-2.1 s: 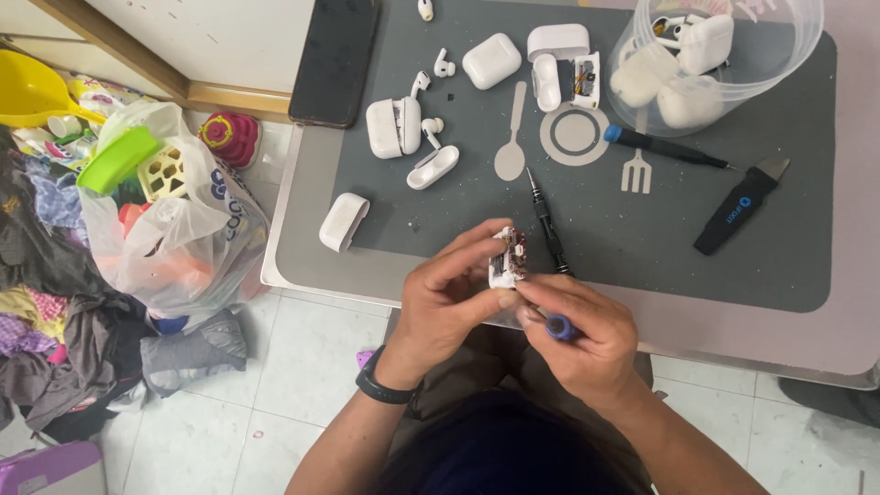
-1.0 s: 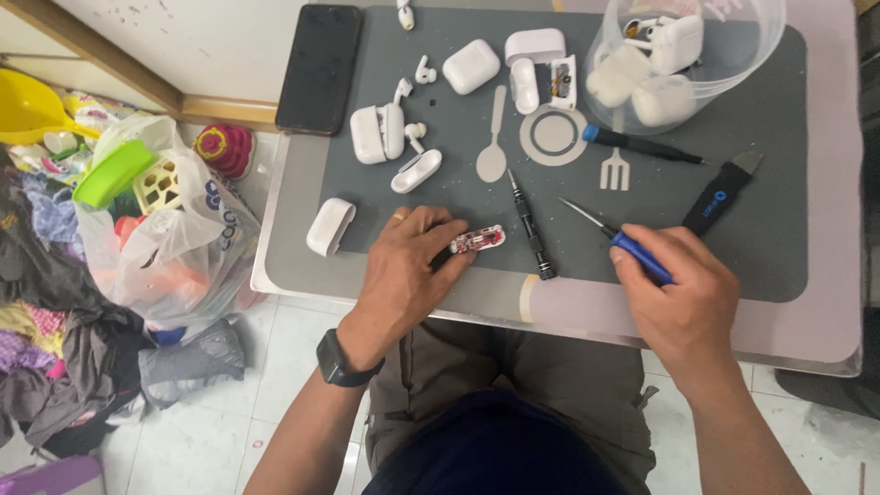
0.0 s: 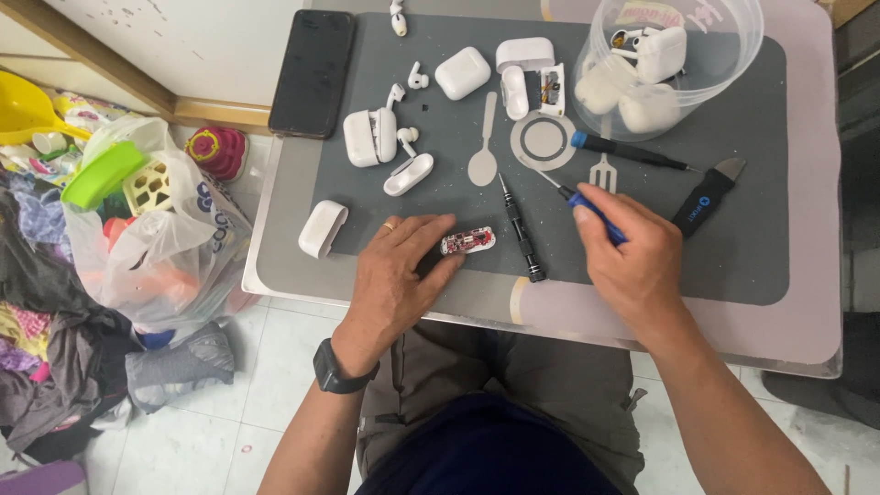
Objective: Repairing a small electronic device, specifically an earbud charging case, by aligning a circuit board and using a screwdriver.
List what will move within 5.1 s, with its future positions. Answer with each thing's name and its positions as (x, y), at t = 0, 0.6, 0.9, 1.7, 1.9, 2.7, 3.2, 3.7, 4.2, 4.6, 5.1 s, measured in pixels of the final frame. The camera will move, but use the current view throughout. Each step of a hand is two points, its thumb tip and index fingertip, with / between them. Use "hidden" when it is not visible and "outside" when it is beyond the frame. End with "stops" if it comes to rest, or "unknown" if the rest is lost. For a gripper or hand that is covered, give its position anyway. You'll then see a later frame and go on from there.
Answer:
blue-handled flat screwdriver: (576, 201) (539, 279) (520, 279) (519, 283) stops
left hand: (461, 256)/(456, 221) (447, 264)/(447, 227) (437, 253)/(447, 232) (442, 247)/(449, 244) stops
right hand: (582, 205)/(575, 184) (543, 292)/(548, 277) (532, 289)/(535, 284) (533, 287)/(533, 284) (535, 290)/(534, 287) (525, 288)/(526, 284) (524, 293)/(526, 287) (517, 292)/(524, 285) (524, 292)/(528, 287) stops

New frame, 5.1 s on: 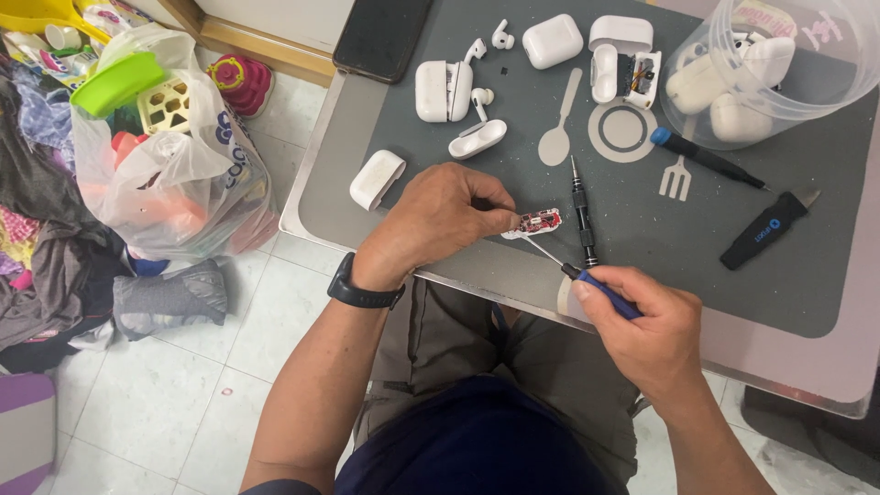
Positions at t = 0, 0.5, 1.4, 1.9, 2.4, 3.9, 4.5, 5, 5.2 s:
blue-handled flat screwdriver: (580, 275) (581, 275) (584, 275) (587, 277) (680, 238) (738, 235) stops
black precision screwdriver with silver rings: (583, 214) (583, 214) (583, 214) (583, 214) (583, 214) (596, 236) stops
right hand: (584, 283)/(586, 278) (580, 283)/(585, 278) (579, 280)/(586, 271) (585, 284)/(589, 276) (679, 236)/(691, 241) (608, 222)/(621, 201) (595, 221)/(602, 199) (580, 209)/(576, 192) (555, 206)/(548, 177)

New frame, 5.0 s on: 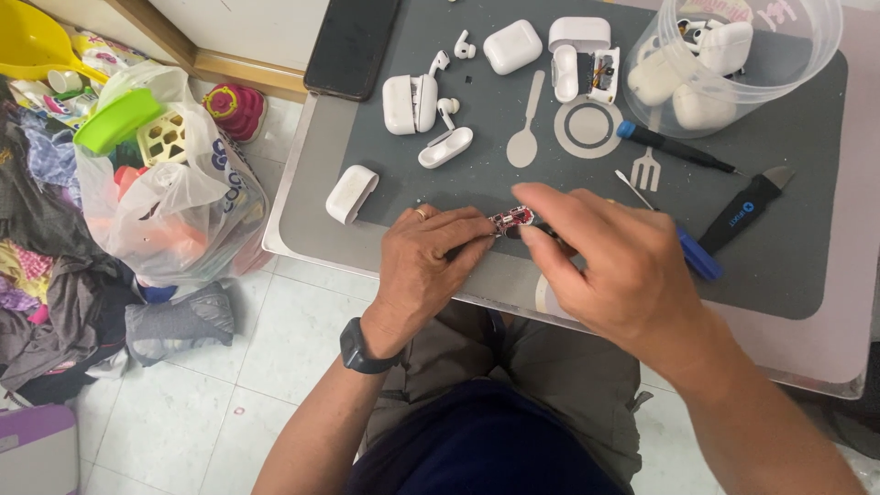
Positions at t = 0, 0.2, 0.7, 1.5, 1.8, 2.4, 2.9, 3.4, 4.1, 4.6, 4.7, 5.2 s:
white earbud case insert with red circuit board: (510, 220) (506, 220) (493, 228) (499, 226) (505, 221) (490, 228) (493, 227) (498, 225) (509, 226) stops
black precision screwdriver with silver rings: (553, 234) (549, 232) (539, 227) (524, 220) (522, 221) (518, 224) (515, 227) (559, 217) (631, 232) (607, 227) stops
right hand: (535, 212)/(525, 196) (510, 211)/(497, 184) (516, 216)/(475, 188) (491, 210)/(481, 174) (482, 213)/(471, 169) (502, 211)/(461, 183) (504, 229)/(503, 212) (547, 216)/(553, 175) (644, 217)/(688, 177) (594, 205)/(628, 176) (592, 205)/(626, 176) (581, 207)/(614, 179)

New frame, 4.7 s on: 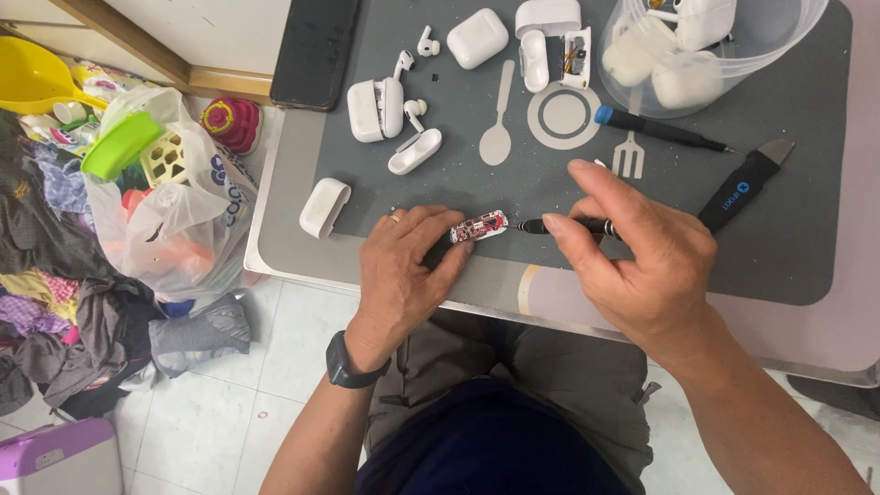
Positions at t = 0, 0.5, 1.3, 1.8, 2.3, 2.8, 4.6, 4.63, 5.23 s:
white earbud case insert with red circuit board: (478, 227) (478, 228) (475, 228) (477, 222) (510, 237) (520, 242) (507, 266) (507, 266) (473, 240)
black precision screwdriver with silver rings: (571, 226) (565, 226) (561, 210) (558, 199) (611, 207) (611, 207) (611, 207) (611, 207) (594, 215)
left hand: (467, 236)/(464, 221) (467, 237)/(463, 222) (462, 237)/(461, 222) (469, 235)/(461, 209) (486, 241)/(482, 218) (506, 257)/(496, 233) (493, 277)/(490, 243) (491, 275)/(489, 243) (474, 253)/(473, 209)
right hand: (555, 203)/(582, 172) (544, 206)/(569, 176) (512, 192)/(487, 195) (578, 220)/(559, 216) (545, 255)/(557, 211) (536, 255)/(533, 218) (521, 276)/(522, 242) (528, 274)/(531, 240) (611, 237)/(619, 225)

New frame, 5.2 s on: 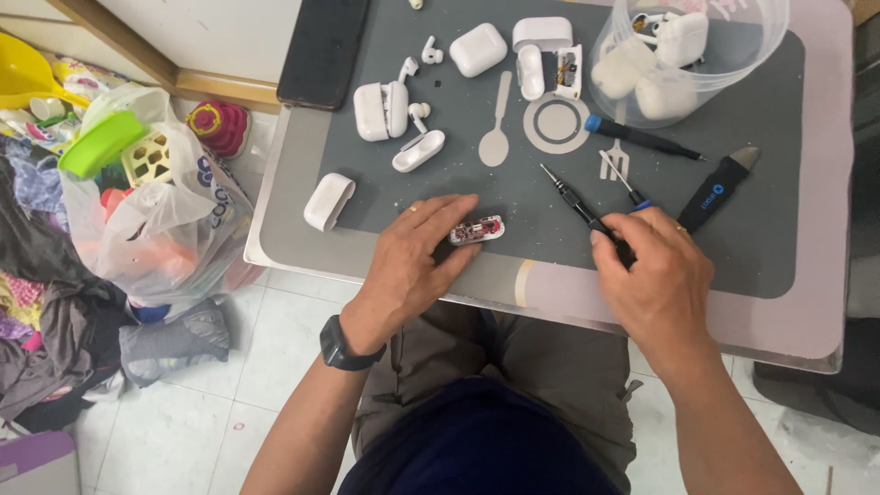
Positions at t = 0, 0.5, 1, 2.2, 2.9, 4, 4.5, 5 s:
black precision screwdriver with silver rings: (587, 213) (607, 235) (589, 229) (548, 232) (515, 225) (500, 234) (490, 238) (485, 239)
right hand: (602, 233)/(609, 222) (639, 234)/(630, 225) (582, 205)/(595, 178) (532, 204)/(537, 181) (495, 225)/(479, 173) (492, 229)/(462, 189) (489, 226)/(449, 193) (486, 227)/(445, 195)

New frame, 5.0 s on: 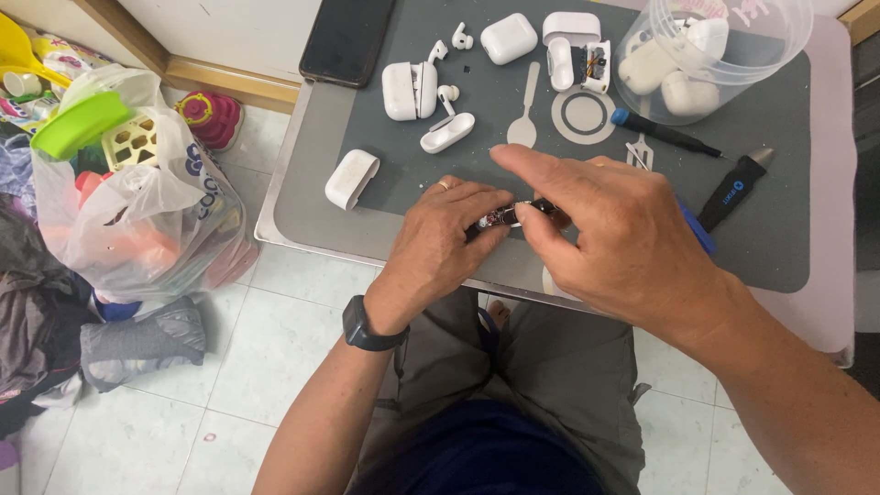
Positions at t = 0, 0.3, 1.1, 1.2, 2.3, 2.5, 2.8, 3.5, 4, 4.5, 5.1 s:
white earbud case insert with red circuit board: (498, 217) (495, 219) (486, 223) (513, 221) (550, 203) (553, 215) (558, 229) (560, 233) (562, 238) (572, 238) (579, 232)
black precision screwdriver with silver rings: (539, 208) (531, 208) hidden hidden (612, 207) (596, 207) (588, 215) (589, 230) (594, 236) (603, 234) (612, 234)
left hand: (504, 225)/(511, 198) (506, 221)/(510, 202) (493, 219)/(500, 224) (496, 217)/(501, 224) (545, 217)/(535, 185) (547, 220)/(542, 191) (556, 231)/(555, 199) (555, 246)/(555, 201) (558, 251)/(555, 207) (562, 251)/(556, 217) (577, 259)/(575, 219)
right hand: (539, 196)/(502, 158) (509, 196)/(499, 171) (488, 207)/(461, 164) (486, 200)/(466, 163) (564, 217)/(563, 197) (565, 224)/(560, 212) (567, 231)/(560, 216) (566, 242)/(564, 224) (567, 252)/(563, 229) (574, 255)/(572, 229) (581, 250)/(582, 222)

